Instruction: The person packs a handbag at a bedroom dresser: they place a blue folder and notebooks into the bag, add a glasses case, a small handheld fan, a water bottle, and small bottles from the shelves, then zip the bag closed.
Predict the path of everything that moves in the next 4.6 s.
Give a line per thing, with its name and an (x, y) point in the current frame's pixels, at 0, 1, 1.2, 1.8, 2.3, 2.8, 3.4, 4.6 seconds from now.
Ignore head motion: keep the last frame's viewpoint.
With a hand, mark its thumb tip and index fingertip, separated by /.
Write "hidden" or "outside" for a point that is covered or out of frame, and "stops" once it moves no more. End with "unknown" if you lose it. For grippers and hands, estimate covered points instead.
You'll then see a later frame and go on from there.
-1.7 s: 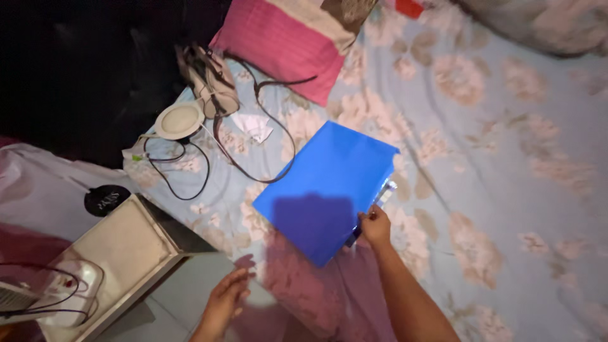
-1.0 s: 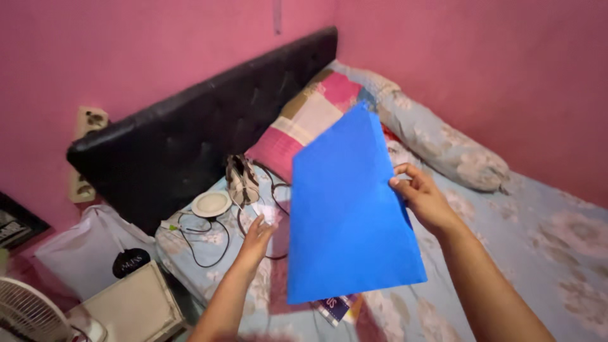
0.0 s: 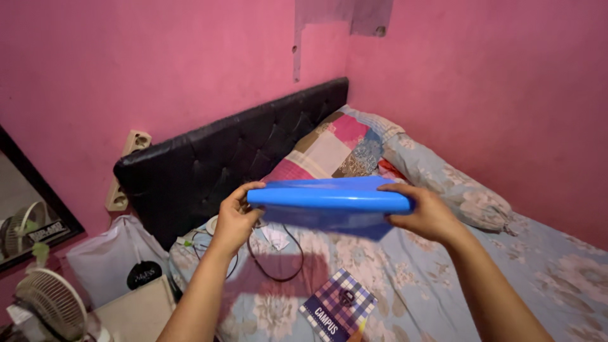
blue plastic folder: (329, 201) (336, 194) (332, 182) (325, 227) outside outside hidden outside
left hand: (264, 212)/(264, 186) (275, 215)/(275, 197) (281, 218)/(279, 201) (261, 253)/(235, 224) outside outside outside outside
right hand: (392, 220)/(383, 191) (392, 250)/(392, 225) (411, 222)/(427, 200) (348, 230)/(345, 217) (154, 323)/(161, 307) outside unknown

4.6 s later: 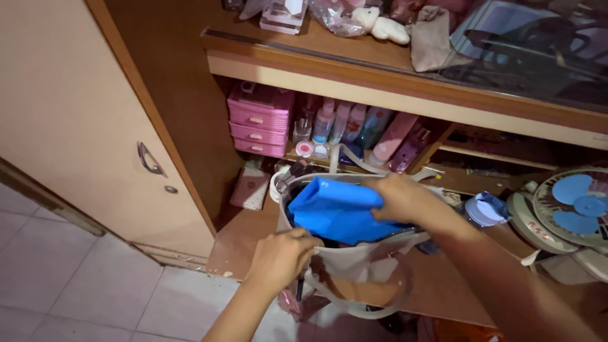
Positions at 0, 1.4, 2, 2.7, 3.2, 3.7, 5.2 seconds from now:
blue plastic folder: (342, 213) (341, 220) (343, 227) (330, 228) (336, 217) (337, 214) (373, 214)
gray-beige handbag: (350, 242) (354, 229) (355, 229) (353, 231) (349, 220) (352, 223) (360, 223)
left hand: (315, 251)/(320, 246) (312, 251)/(315, 246) (341, 263)/(339, 262) (289, 182)/(291, 182) (284, 178)/(282, 172) (336, 263)/(336, 261) (351, 230)/(353, 218)
right hand: (376, 216)/(366, 198) (386, 233)/(361, 189) (334, 234)/(338, 214) (364, 241)/(342, 199) (373, 231)/(354, 187) (343, 224)/(330, 184) (408, 218)/(416, 200)

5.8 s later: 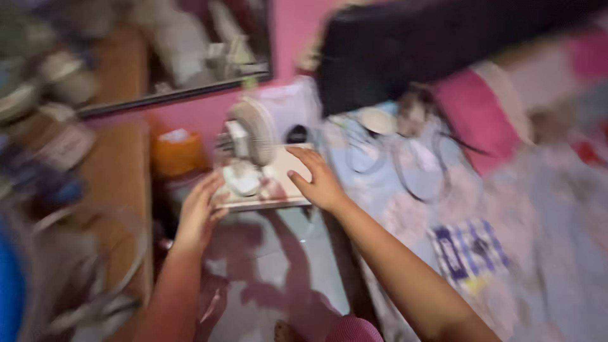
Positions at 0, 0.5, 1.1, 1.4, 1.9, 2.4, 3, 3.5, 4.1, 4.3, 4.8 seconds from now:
plaid CAMPUS notebook: (469, 250) (469, 250) (459, 251) (455, 246) (461, 268) (481, 259) (443, 175) (313, 145) outside outside outside
gray-beige handbag: (52, 276) (52, 276) (52, 276) (52, 276) (52, 276) (52, 276) (52, 276) (52, 276) (52, 276) (101, 276) (69, 273)
left hand: (211, 185)/(216, 175) (379, 218)/(382, 221) (411, 258)/(411, 257) (387, 263)/(386, 261) (387, 277)/(388, 275) (390, 273)/(391, 268) (398, 187)/(387, 166) (269, 184)/(261, 161) (0, 317)/outside (54, 325)/(28, 313) (59, 339)/(64, 322)
right hand: (291, 175)/(290, 150) (463, 254)/(467, 246) (462, 265)/(471, 280) (457, 260)/(457, 273) (465, 285)/(467, 283) (502, 291)/(496, 282) (488, 191)/(471, 182) (355, 148)/(339, 134) (68, 178)/(25, 166) outside outside

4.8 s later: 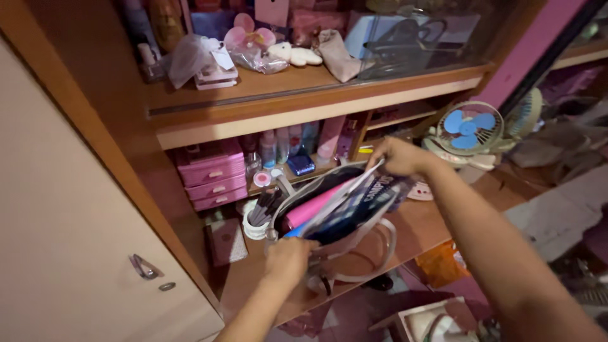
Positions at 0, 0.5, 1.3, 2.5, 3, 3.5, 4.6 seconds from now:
plaid CAMPUS notebook: (356, 204) (333, 222) (311, 223) (325, 230) stops
gray-beige handbag: (333, 223) (326, 213) (320, 200) (334, 243) stops
left hand: (306, 251)/(315, 248) (296, 246)/(310, 241) (289, 258)/(306, 252) (366, 298)/(386, 278) outside outside outside
right hand: (382, 177)/(368, 172) (357, 214)/(347, 213) (334, 190)/(334, 191) (442, 298)/(447, 282) outside outside unknown

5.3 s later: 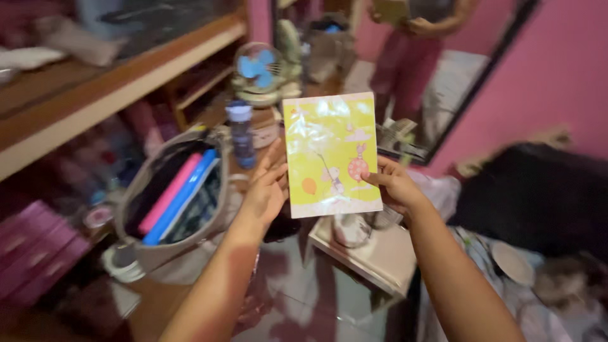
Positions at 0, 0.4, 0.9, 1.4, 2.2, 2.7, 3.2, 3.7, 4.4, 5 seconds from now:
yellow cartoon notebook: (333, 155) (196, 118) (170, 176) (185, 195) (197, 200) (198, 208) (196, 204) (209, 183) stops
gray-beige handbag: (176, 204) (176, 204) (176, 204) (201, 185) (195, 187) (191, 196) (188, 194) (189, 193) (186, 215) (191, 205)
left hand: (285, 166)/(281, 142) (182, 162)/(164, 135) (82, 236)/(68, 224) (145, 246)/(79, 261) (223, 225)/(211, 210) (226, 231)/(228, 223) (226, 227)/(225, 220) (224, 217)/(217, 222) (212, 222)/(206, 226) (85, 247)/(78, 237)
right hand: (364, 176)/(356, 162) (247, 124)/(234, 114) (189, 150)/(181, 155) (191, 176)/(180, 178) (205, 187)/(199, 190) (202, 190)/(197, 189) (205, 196)/(192, 190) (207, 198)/(194, 190) (242, 108)/(246, 89) (236, 139)/(234, 116)

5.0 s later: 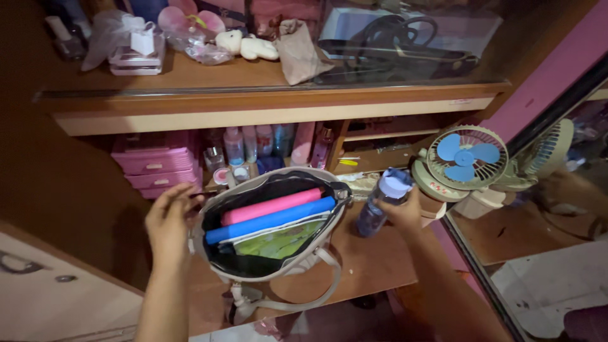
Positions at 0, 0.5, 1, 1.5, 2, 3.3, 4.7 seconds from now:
blue water bottle with lavender lid: (382, 202) (392, 160) (331, 149) (262, 203) (256, 230) (248, 258) (265, 264)
gray-beige handbag: (269, 231) (269, 231) (276, 233) (272, 238) (279, 232) stops
left hand: (184, 199)/(189, 187) (199, 214)/(189, 198) (213, 229)/(199, 210) (224, 247)/(202, 214) (220, 251)/(202, 214) (225, 260)/(214, 216) (227, 280)/(213, 231)
right hand: (375, 200)/(396, 177) (387, 163)/(409, 124) (343, 153)/(353, 102) (274, 214)/(265, 161) (272, 253)/(253, 204) (258, 269)/(244, 244) (290, 270)/(267, 264)

